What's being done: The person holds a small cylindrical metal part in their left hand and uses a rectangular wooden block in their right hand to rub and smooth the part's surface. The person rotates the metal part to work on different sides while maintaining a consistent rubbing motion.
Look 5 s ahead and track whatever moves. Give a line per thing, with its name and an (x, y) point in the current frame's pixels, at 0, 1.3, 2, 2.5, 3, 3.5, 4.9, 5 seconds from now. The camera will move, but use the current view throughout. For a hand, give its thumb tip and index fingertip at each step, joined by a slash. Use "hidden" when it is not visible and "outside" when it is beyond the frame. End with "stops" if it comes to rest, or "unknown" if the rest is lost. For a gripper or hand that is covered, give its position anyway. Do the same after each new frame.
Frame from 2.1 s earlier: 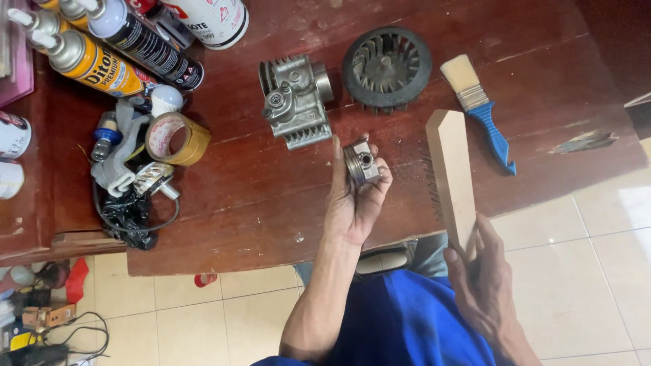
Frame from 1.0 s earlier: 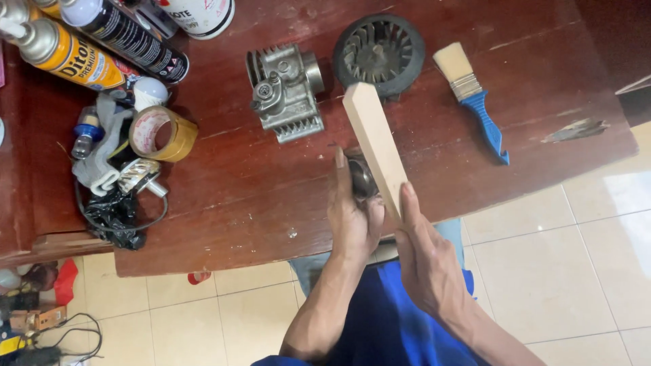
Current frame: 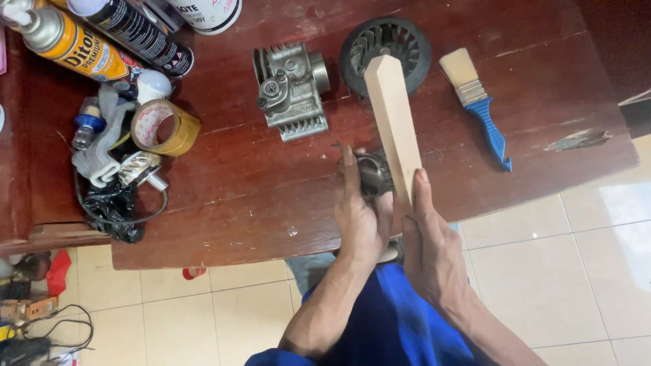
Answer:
metal piston: (374, 174) (352, 173) (375, 187) (378, 188) (367, 184) (367, 185) (354, 198) (354, 196)
wooden wire brush: (396, 130) (373, 157) (392, 147) (385, 114) (461, 119) (391, 144) (426, 135) (416, 141)
left hand: (351, 167)/(337, 149) (313, 154)/(335, 148) (338, 159)/(358, 152) (344, 156)/(361, 150) (341, 149)/(368, 145) (334, 150)/(358, 147) (328, 163)/(351, 148) (325, 158)/(349, 147)
right hand: (409, 241)/(421, 198) (401, 241)/(407, 192) (410, 237)/(420, 187) (413, 200)/(416, 147) (472, 200)/(486, 150) (422, 232)/(426, 178) (439, 208)/(450, 160) (436, 221)/(443, 171)

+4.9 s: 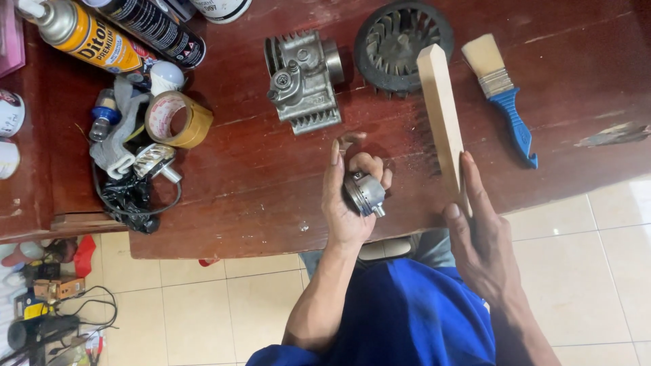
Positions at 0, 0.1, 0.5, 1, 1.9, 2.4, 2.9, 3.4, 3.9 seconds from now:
metal piston: (364, 193) (365, 191) (348, 185) (365, 194) (341, 174) (349, 176) (354, 182) (348, 187) (361, 200)
wooden wire brush: (444, 127) (432, 134) (377, 195) (450, 113) (470, 160) (447, 171) (428, 178) (408, 210) (377, 186)
left hand: (338, 157)/(363, 142) (335, 152)/(361, 140) (327, 157)/(339, 134) (337, 160)/(353, 137) (321, 150)/(349, 152) (314, 149)/(355, 155) (320, 150)/(361, 157) (317, 152)/(352, 162) (330, 161)/(368, 161)
right hand: (454, 205)/(468, 154) (451, 219)/(461, 166) (414, 259)/(413, 222) (463, 218)/(477, 164) (467, 239)/(493, 193) (452, 242)/(473, 195) (439, 250)/(455, 203) (438, 264)/(439, 232) (432, 233)/(424, 209)

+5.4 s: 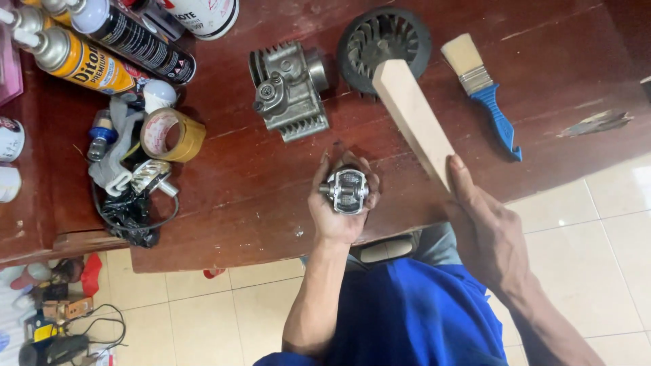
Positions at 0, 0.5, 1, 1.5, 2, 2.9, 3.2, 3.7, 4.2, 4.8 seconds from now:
metal piston: (347, 191) (359, 198) (359, 200) (361, 190) (350, 194) (359, 181) (359, 176) (367, 176) (356, 173) (358, 156)
wooden wire brush: (418, 126) (360, 177) (345, 180) (342, 187) (328, 222) (426, 125) (413, 133) (357, 178) (356, 160) (352, 170)
left hand: (326, 159)/(354, 161) (338, 165)/(352, 148) (336, 160)/(348, 149) (336, 158)/(350, 156) (338, 163)/(357, 165) (324, 152)/(343, 150) (326, 154)/(361, 144) (339, 163)/(364, 147) (328, 156)/(344, 132) (318, 148)/(333, 116)
right hand: (451, 205)/(456, 162) (437, 202)/(412, 184) (405, 220)/(393, 196) (414, 230)/(385, 208) (405, 238)/(374, 228) (455, 205)/(459, 156) (438, 215)/(444, 162) (395, 246)/(395, 204) (397, 236)/(395, 188) (389, 246)/(387, 193)

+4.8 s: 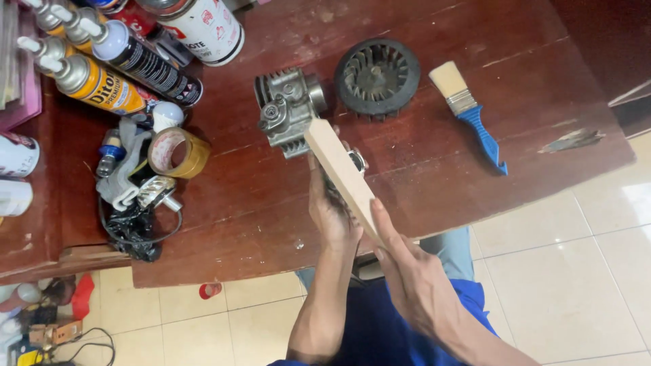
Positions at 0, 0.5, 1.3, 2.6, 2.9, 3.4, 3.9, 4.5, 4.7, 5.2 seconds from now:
metal piston: (351, 169) (345, 179) (355, 178) (346, 181) (346, 183) (354, 182) (370, 178) (359, 184) (357, 185) (356, 175)
wooden wire brush: (346, 182) (354, 177) (371, 145) (430, 119) (426, 120) (382, 158) (349, 163) (364, 183) (351, 156) (350, 180)
left hand: (313, 161)/(328, 132) (319, 163)/(340, 176) (324, 166)/(350, 142) (308, 173)/(327, 153) (312, 170)/(342, 149) (325, 170)/(349, 153) (336, 168)/(363, 153) (334, 170)/(356, 155) (338, 171)/(357, 161) (324, 166)/(343, 151)
right hand: (382, 254)/(379, 203) (389, 250)/(390, 203) (397, 219)/(400, 172) (434, 192)/(449, 165) (433, 192)/(448, 164) (411, 241)/(419, 191) (387, 234)/(383, 184) (395, 253)/(395, 203) (386, 228)/(384, 177) (387, 250)/(385, 202)

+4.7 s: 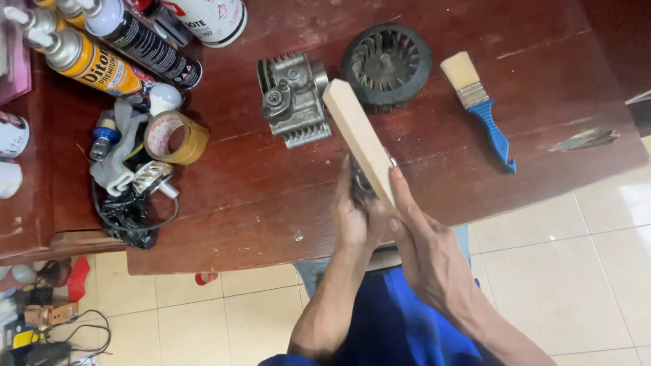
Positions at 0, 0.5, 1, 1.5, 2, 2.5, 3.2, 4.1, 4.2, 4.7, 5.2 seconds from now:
metal piston: (366, 177) (365, 167) (365, 160) (376, 168) (363, 166) (354, 160) (363, 173) (379, 190) (380, 191) (370, 187) (364, 177)
wooden wire brush: (363, 146) (360, 172) (367, 186) (380, 168) (363, 150) (466, 160) (471, 141) (394, 175) (381, 162) (383, 163) (474, 153)
left hand: (347, 162)/(368, 152) (333, 156)/(353, 141) (338, 153)/(351, 133) (351, 152)/(378, 140) (339, 148)/(362, 139) (326, 150)/(337, 136) (334, 158)/(365, 142) (378, 180)/(373, 162) (355, 178)/(375, 169) (358, 184)/(352, 164) (338, 169)/(359, 147)
right hand: (397, 224)/(397, 171) (396, 246)/(397, 197) (402, 254)/(402, 207) (410, 240)/(412, 189) (399, 225)/(398, 172) (478, 239)/(493, 188) (476, 213)/(492, 166) (432, 232)/(441, 204) (422, 223)/(434, 195) (425, 224)/(434, 197) (491, 221)/(491, 207)

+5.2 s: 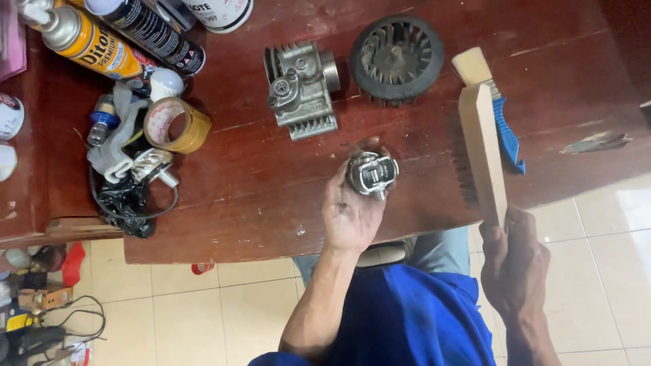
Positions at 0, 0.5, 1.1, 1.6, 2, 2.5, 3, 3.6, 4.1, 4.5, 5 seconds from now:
metal piston: (372, 174) (379, 183) (377, 200) (369, 195) (370, 202) (367, 207) (361, 180) (376, 184) (384, 167) (377, 145) (393, 140)
wooden wire brush: (483, 156) (442, 148) (432, 147) (441, 146) (433, 153) (485, 133) (466, 100) (496, 87) (506, 85) (511, 81) (515, 74)
left hand: (346, 165)/(369, 144) (347, 158)/(388, 179) (357, 169)/(389, 182) (350, 168)/(375, 167) (353, 172)/(373, 172) (355, 174)/(378, 183) (335, 148)/(380, 142) (345, 160)/(390, 128) (349, 151)/(381, 116) (349, 131)/(391, 129) (356, 107)/(410, 103)
right hand: (498, 225)/(498, 211) (461, 218)/(479, 200) (467, 193)/(500, 162) (490, 206)/(522, 191) (481, 194)/(506, 171) (514, 188)/(548, 187) (490, 169)/(489, 185) (507, 163)/(494, 188) (514, 164)/(498, 190) (515, 161)/(498, 187) (517, 154)/(496, 182)

